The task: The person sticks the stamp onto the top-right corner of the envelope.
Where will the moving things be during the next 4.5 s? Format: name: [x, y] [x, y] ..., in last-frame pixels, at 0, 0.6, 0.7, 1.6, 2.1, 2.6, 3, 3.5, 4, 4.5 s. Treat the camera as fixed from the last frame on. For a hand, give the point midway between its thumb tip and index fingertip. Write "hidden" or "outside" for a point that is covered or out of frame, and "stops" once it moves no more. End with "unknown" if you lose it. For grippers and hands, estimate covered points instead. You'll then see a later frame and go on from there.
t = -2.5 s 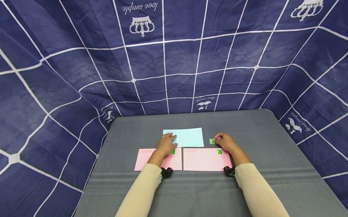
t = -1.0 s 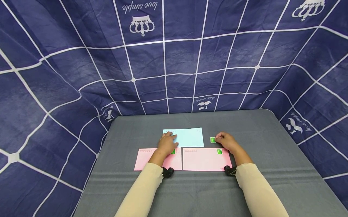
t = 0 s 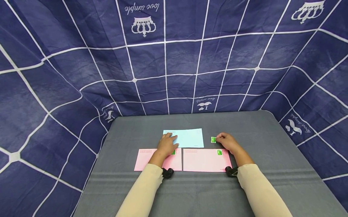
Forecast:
green postage stamp: [214, 140] [213, 138] [211, 137] [205, 134] [201, 132] [200, 132] [198, 132] [197, 132] stops
right hand: [216, 141] [215, 138] [214, 138] [206, 135] [202, 133] [201, 132] [200, 132] stops

